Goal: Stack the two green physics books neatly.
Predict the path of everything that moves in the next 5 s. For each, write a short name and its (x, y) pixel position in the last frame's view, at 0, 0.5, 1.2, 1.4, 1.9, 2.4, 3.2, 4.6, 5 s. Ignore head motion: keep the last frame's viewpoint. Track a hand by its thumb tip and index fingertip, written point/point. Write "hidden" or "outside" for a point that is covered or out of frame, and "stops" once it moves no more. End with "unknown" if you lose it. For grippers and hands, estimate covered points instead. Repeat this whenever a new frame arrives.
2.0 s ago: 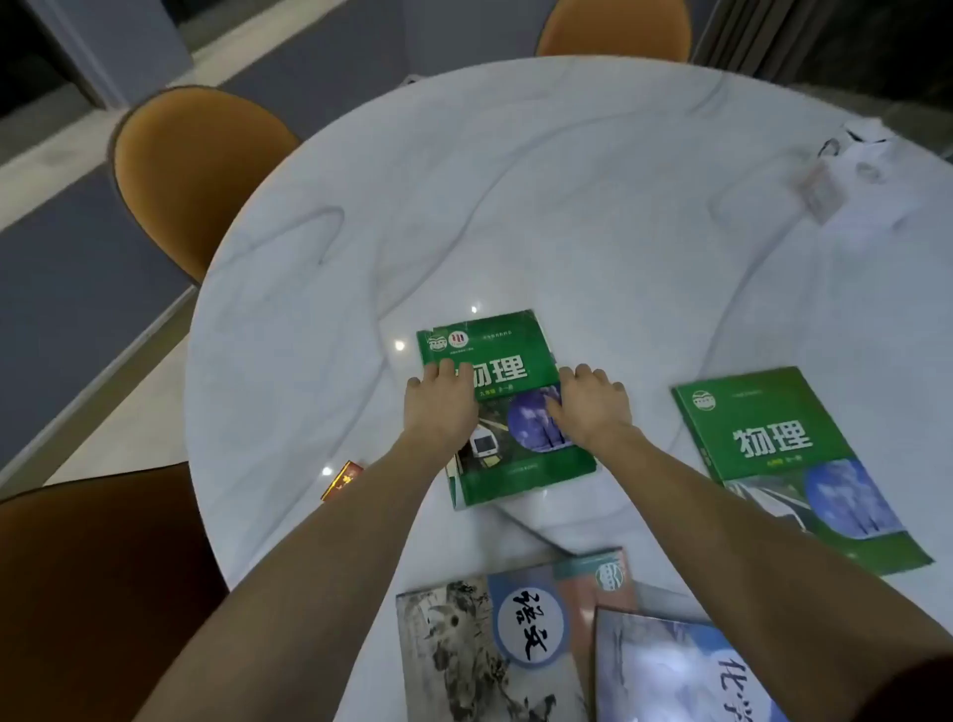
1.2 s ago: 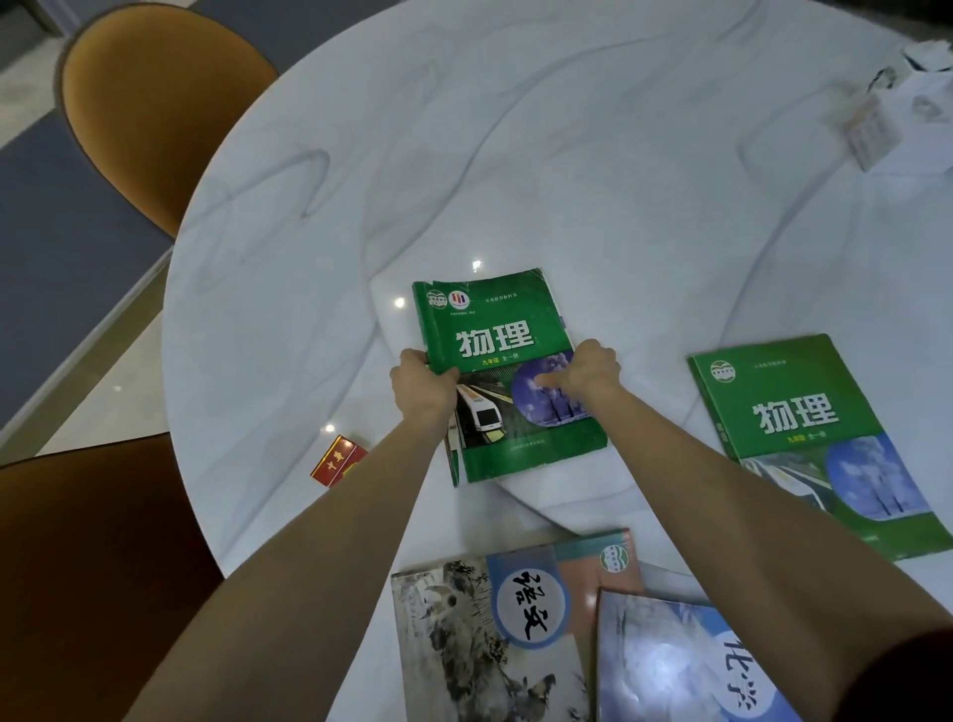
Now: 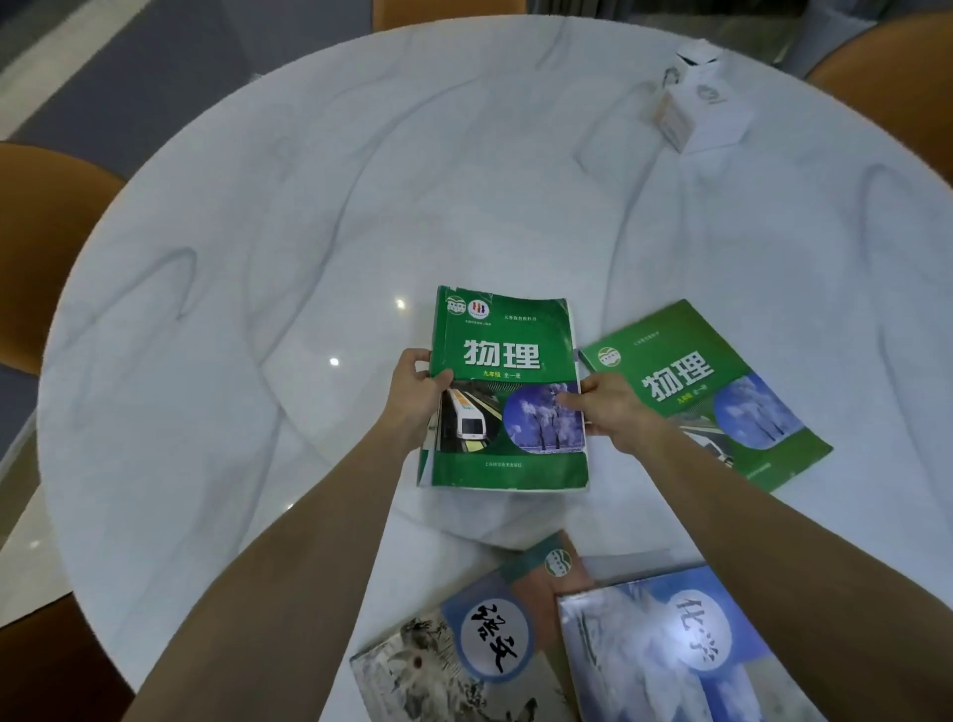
lighter green physics book: (704, 399) (704, 399) (704, 399) (704, 399) (704, 399) (696, 411) (712, 398) (511, 396) (512, 401)
left hand: (446, 374)/(438, 360) (455, 383)/(446, 367) (519, 376)/(516, 361) (577, 373)/(566, 363) (654, 408)/(642, 379) (644, 390)/(609, 381) (653, 388)/(627, 324) (454, 377)/(444, 367) (453, 386)/(440, 381)
right hand: (556, 400)/(567, 401) (561, 407)/(577, 416) (623, 379)/(620, 378) (681, 372)/(680, 367) (750, 383)/(759, 366) (726, 400)/(750, 376) (755, 395)/(770, 388) (583, 401)/(577, 407) (584, 406)/(577, 418)

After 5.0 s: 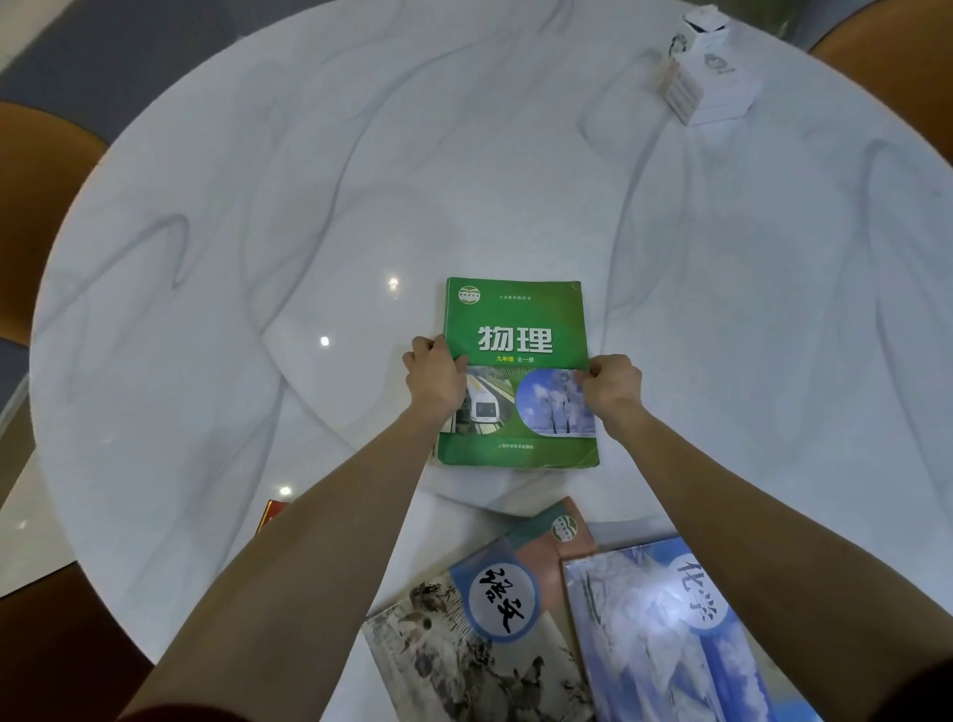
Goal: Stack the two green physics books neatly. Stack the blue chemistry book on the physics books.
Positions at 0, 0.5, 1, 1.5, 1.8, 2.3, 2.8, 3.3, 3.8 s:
blue chemistry book: (675, 640) (675, 640) (675, 640) (675, 640) (675, 640) (662, 616) (682, 619) (665, 540) (584, 411)
left hand: (458, 356)/(444, 351) (456, 358)/(443, 347) (573, 406)/(566, 389) (687, 516)/(678, 490) (698, 565)/(691, 540) (680, 568)/(662, 543) (681, 570)/(708, 543) (617, 489)/(627, 469) (513, 388)/(508, 369)
right hand: (589, 376)/(582, 388) (587, 375)/(588, 380) (653, 424)/(654, 412) (772, 612)/(772, 605) (781, 703)/(783, 697) outside outside (761, 617)/(762, 601) (675, 437)/(664, 420)

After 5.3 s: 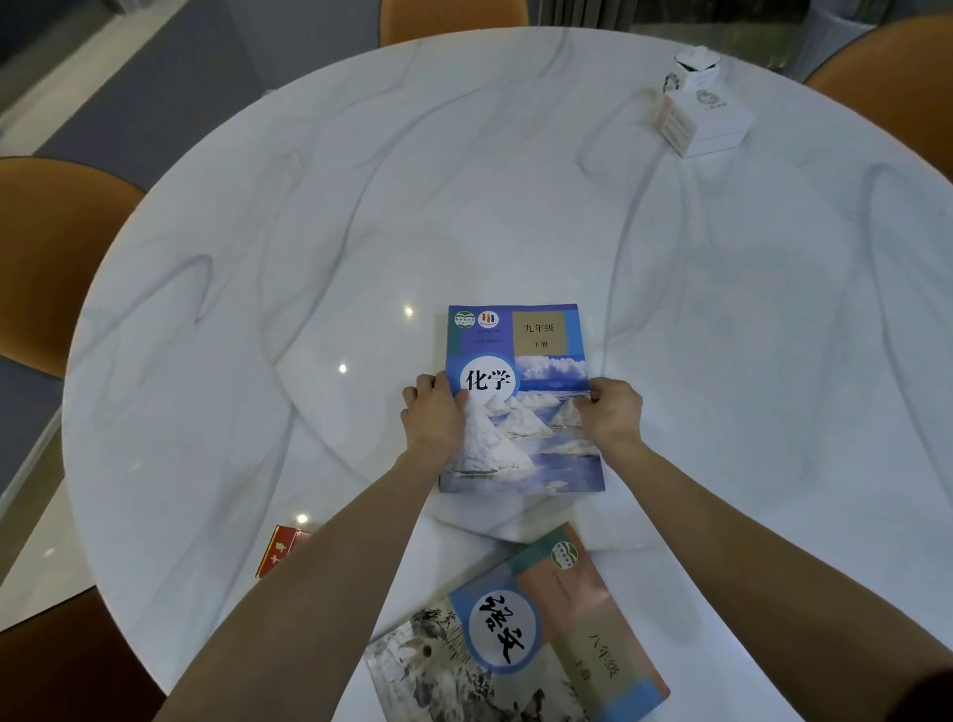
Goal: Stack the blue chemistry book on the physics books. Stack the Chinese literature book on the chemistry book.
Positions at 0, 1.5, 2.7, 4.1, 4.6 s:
blue chemistry book: (518, 397) (522, 422) (522, 422) hidden hidden
Chinese literature book: (517, 652) (517, 652) (519, 673) (523, 395) (522, 395)
left hand: (458, 389)/(441, 381) (495, 563)/(493, 537) (471, 598)/(485, 592) (455, 377)/(452, 374) (457, 381)/(446, 385)
right hand: (586, 394)/(581, 394) (615, 657)/(625, 652) outside (589, 373)/(587, 368) (587, 377)/(584, 394)

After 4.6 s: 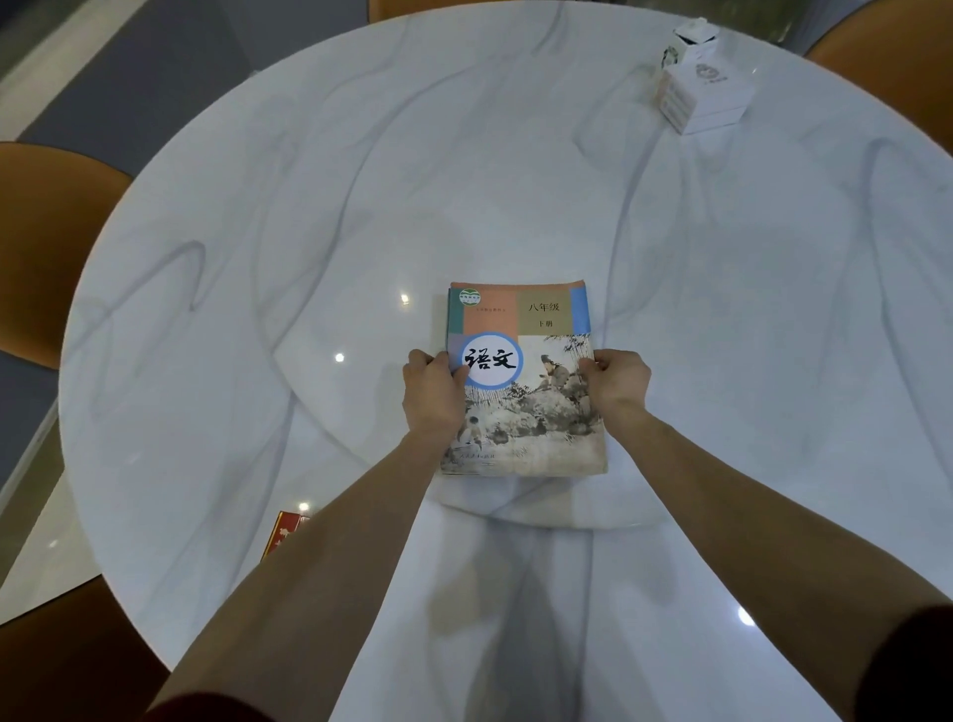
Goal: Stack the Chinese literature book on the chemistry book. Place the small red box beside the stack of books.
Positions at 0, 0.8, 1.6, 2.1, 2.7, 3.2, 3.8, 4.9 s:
small red box: (284, 531) (284, 531) (284, 531) (284, 531) (301, 549) (307, 550) (307, 475) (795, 414)
left hand: (457, 365)/(446, 370) (456, 364)/(446, 372) (388, 424)/(375, 415) (286, 520)/(258, 501) (336, 570)/(266, 542) (329, 567)/(284, 536) (335, 504)/(287, 450) (812, 463)/(787, 380)
right hand: (587, 359)/(584, 376) (587, 361)/(592, 384) (467, 393)/(470, 376) (334, 478)/(336, 454) (294, 532)/(304, 502) (313, 539)/(311, 525) (326, 468)/(319, 439) (824, 430)/(820, 394)

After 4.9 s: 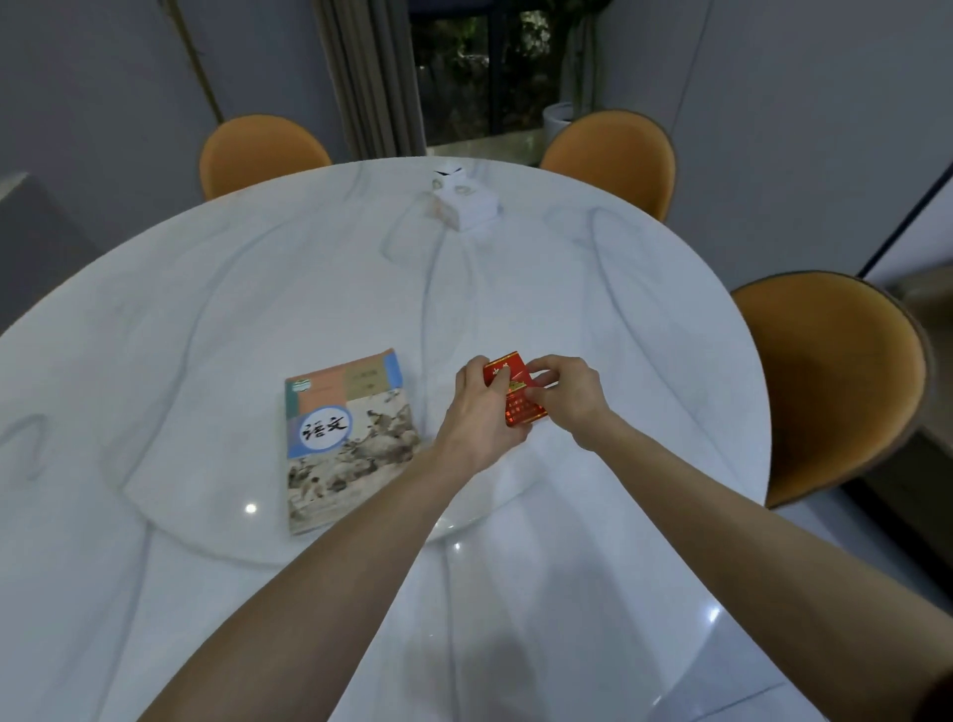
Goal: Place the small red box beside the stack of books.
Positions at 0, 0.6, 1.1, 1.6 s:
small red box: (515, 389) (676, 360) stops
left hand: (532, 417)/(505, 368) (672, 401)/(642, 366) stops
right hand: (533, 393)/(526, 371) (670, 381)/(660, 367) stops

